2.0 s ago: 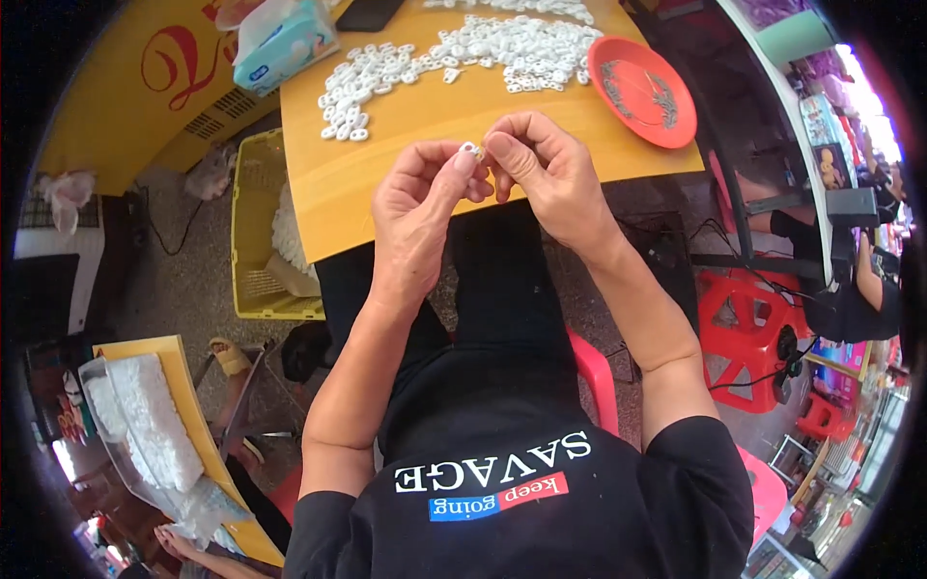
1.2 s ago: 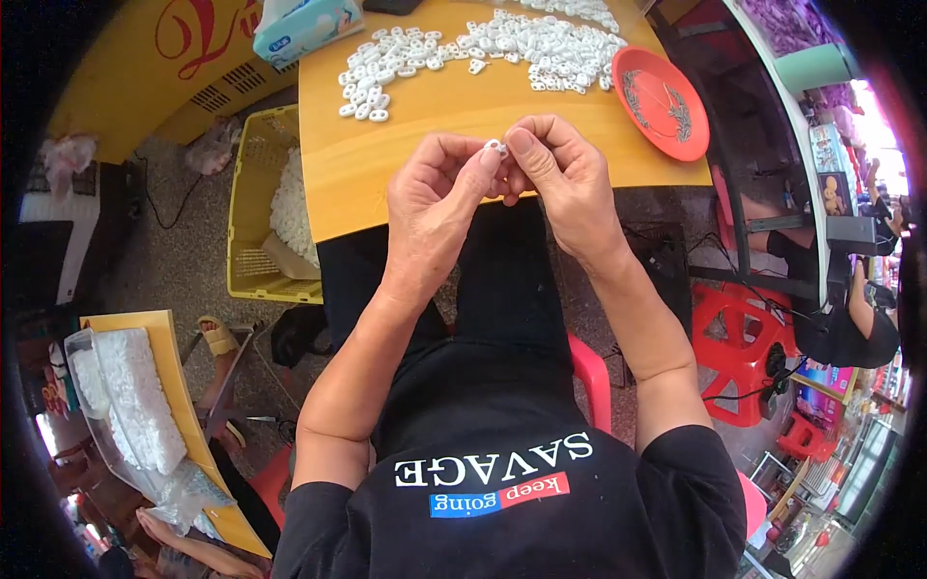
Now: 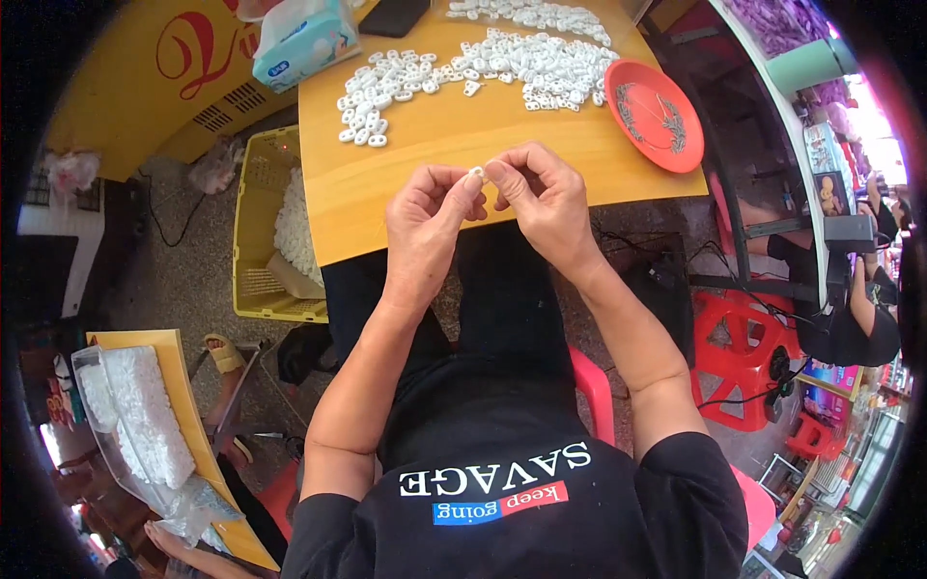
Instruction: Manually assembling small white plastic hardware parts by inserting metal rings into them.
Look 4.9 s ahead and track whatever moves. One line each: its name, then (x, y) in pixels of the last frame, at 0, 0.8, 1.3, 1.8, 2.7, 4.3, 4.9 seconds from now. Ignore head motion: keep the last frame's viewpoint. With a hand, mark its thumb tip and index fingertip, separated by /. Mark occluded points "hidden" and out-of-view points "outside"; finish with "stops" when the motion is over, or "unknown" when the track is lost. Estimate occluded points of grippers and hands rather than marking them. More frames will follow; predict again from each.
small white plastic insert with metal spring: (477, 172) (476, 176) (438, 158) hidden hidden (439, 157) (442, 160)
left hand: (473, 177)/(474, 182) (477, 180)/(475, 184) (437, 159)/(439, 164) unknown
right hand: (493, 165)/(496, 173) (488, 171)/(501, 172) (495, 90)/(490, 85) (487, 111)/(493, 104) (454, 87)/(453, 82) (476, 143)/(461, 134) (477, 161)/(477, 153)

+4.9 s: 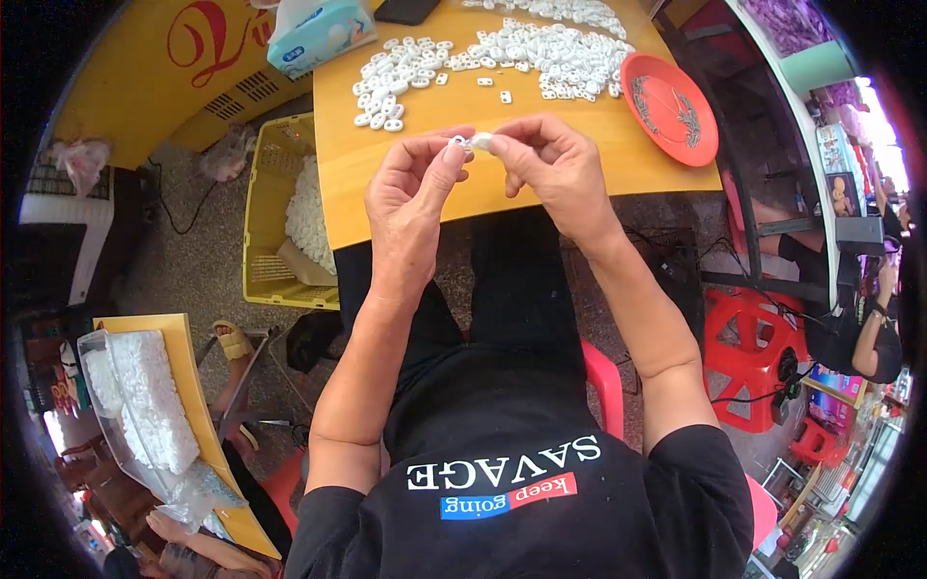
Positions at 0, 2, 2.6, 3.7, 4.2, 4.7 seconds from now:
small white plastic insert with metal spring: (459, 143) (453, 154) (451, 157) stops
white oval plastic shell: (482, 140) (455, 148) (466, 133) (451, 144) (465, 135) (463, 139)
left hand: (458, 149)/(460, 143) (453, 161)/(457, 165) (451, 160)/(449, 168) (443, 163)/(446, 170) stops
right hand: (494, 145)/(494, 138) (470, 159)/(465, 147) (478, 141)/(475, 130) (466, 146)/(462, 136) (481, 137)/(475, 123) (477, 141)/(471, 127)

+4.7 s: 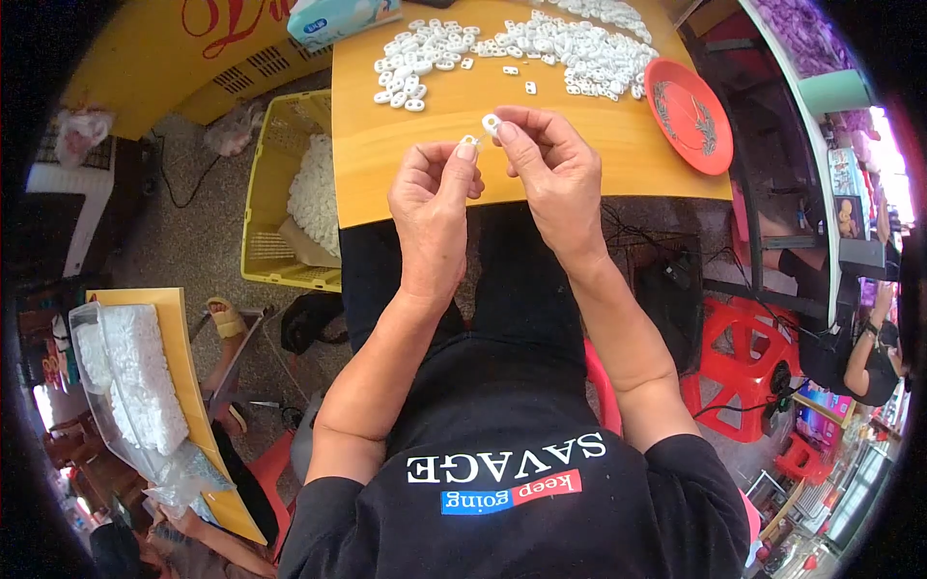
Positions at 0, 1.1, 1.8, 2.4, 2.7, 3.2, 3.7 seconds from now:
small white plastic insert with metal spring: (469, 142) (487, 152) (454, 161) (468, 147) (482, 145) (480, 143) hidden
white oval plastic shell: (491, 124) (515, 129) (515, 129) (501, 133) (504, 135) (503, 133) (495, 134)
left hand: (467, 146)/(469, 154) (483, 155)/(484, 160) (453, 162)/(455, 169) (465, 151)/(466, 154) (478, 148)/(479, 151) (480, 146)/(479, 151) unknown
right hand: (504, 128)/(498, 113) (509, 151)/(512, 143) (542, 119)/(541, 114) (516, 132)/(499, 127) (522, 132)/(501, 120) (518, 133)/(505, 122) (509, 138)/(497, 124)

